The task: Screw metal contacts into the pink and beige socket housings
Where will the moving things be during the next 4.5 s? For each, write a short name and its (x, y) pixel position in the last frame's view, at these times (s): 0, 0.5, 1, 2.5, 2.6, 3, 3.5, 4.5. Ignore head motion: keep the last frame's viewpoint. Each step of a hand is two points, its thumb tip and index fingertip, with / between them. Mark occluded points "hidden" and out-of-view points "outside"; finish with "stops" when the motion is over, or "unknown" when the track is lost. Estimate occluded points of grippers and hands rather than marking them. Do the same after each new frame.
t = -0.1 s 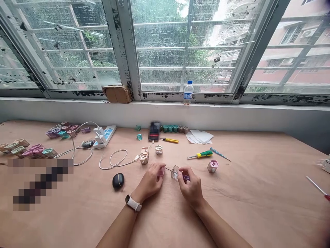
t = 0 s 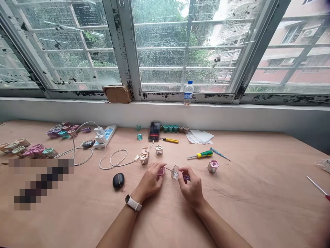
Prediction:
left hand: (160, 176)/(168, 166) (163, 170)/(163, 160) (165, 171)/(164, 161) (165, 172)/(164, 162) (165, 172)/(164, 162) stops

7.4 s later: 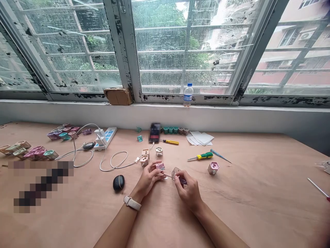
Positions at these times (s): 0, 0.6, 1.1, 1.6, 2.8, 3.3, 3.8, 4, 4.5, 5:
right hand: (176, 177)/(176, 179) (177, 175)/(177, 178) (180, 175)/(179, 176) (178, 176)/(177, 178) (177, 177)/(178, 172) (176, 177)/(178, 171) (176, 177)/(178, 171) (177, 175)/(177, 174) stops

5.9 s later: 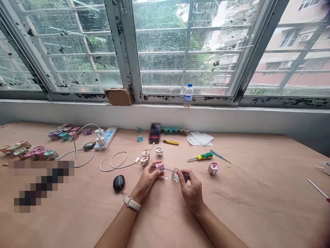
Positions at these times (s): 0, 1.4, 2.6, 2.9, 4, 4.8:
right hand: (180, 173)/(179, 174) (178, 174)/(177, 178) (177, 173)/(178, 179) stops

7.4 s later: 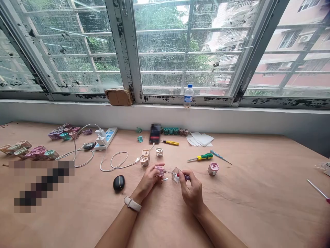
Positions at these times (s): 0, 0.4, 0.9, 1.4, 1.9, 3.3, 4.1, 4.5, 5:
purple-handled screwdriver: (183, 176) (183, 177) (183, 177) (183, 177) (180, 179) (177, 182) (176, 183) stops
left hand: (162, 170)/(165, 164) (162, 169)/(165, 165) (163, 168)/(166, 165) (163, 168)/(166, 165) (162, 167)/(164, 165) (165, 171)/(164, 171) (161, 167)/(162, 167) (161, 167)/(160, 168) (161, 167)/(160, 169)
right hand: (181, 174)/(179, 176) (181, 174)/(179, 176) (181, 174)/(179, 176) (181, 174)/(179, 176) (177, 176)/(175, 178) (174, 179)/(172, 183) (172, 180)/(170, 184) (171, 182)/(169, 186) (171, 183)/(169, 187)

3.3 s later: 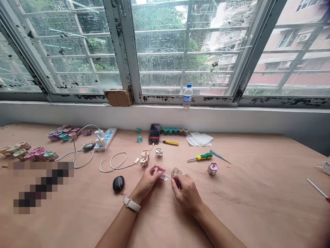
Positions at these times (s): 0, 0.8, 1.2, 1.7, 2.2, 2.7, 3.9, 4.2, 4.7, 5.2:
purple-handled screwdriver: (177, 183) (175, 183) (175, 185) (174, 186) (174, 188) (173, 190) (174, 186) stops
left hand: (164, 171)/(163, 171) (161, 168)/(162, 168) (160, 168)/(159, 169) (161, 167)/(160, 169) (160, 167)/(160, 170) (160, 168)/(160, 172) (157, 166)/(157, 170) (160, 168)/(159, 171) (162, 166)/(161, 176) (162, 167)/(161, 178)
right hand: (173, 180)/(172, 184) (171, 180)/(170, 184) (171, 182)/(169, 186) (170, 184)/(168, 187) (170, 185)/(168, 189) (169, 187)/(166, 191) (171, 182)/(170, 187) (170, 183)/(169, 187) (169, 182)/(171, 189) (170, 182)/(172, 190)

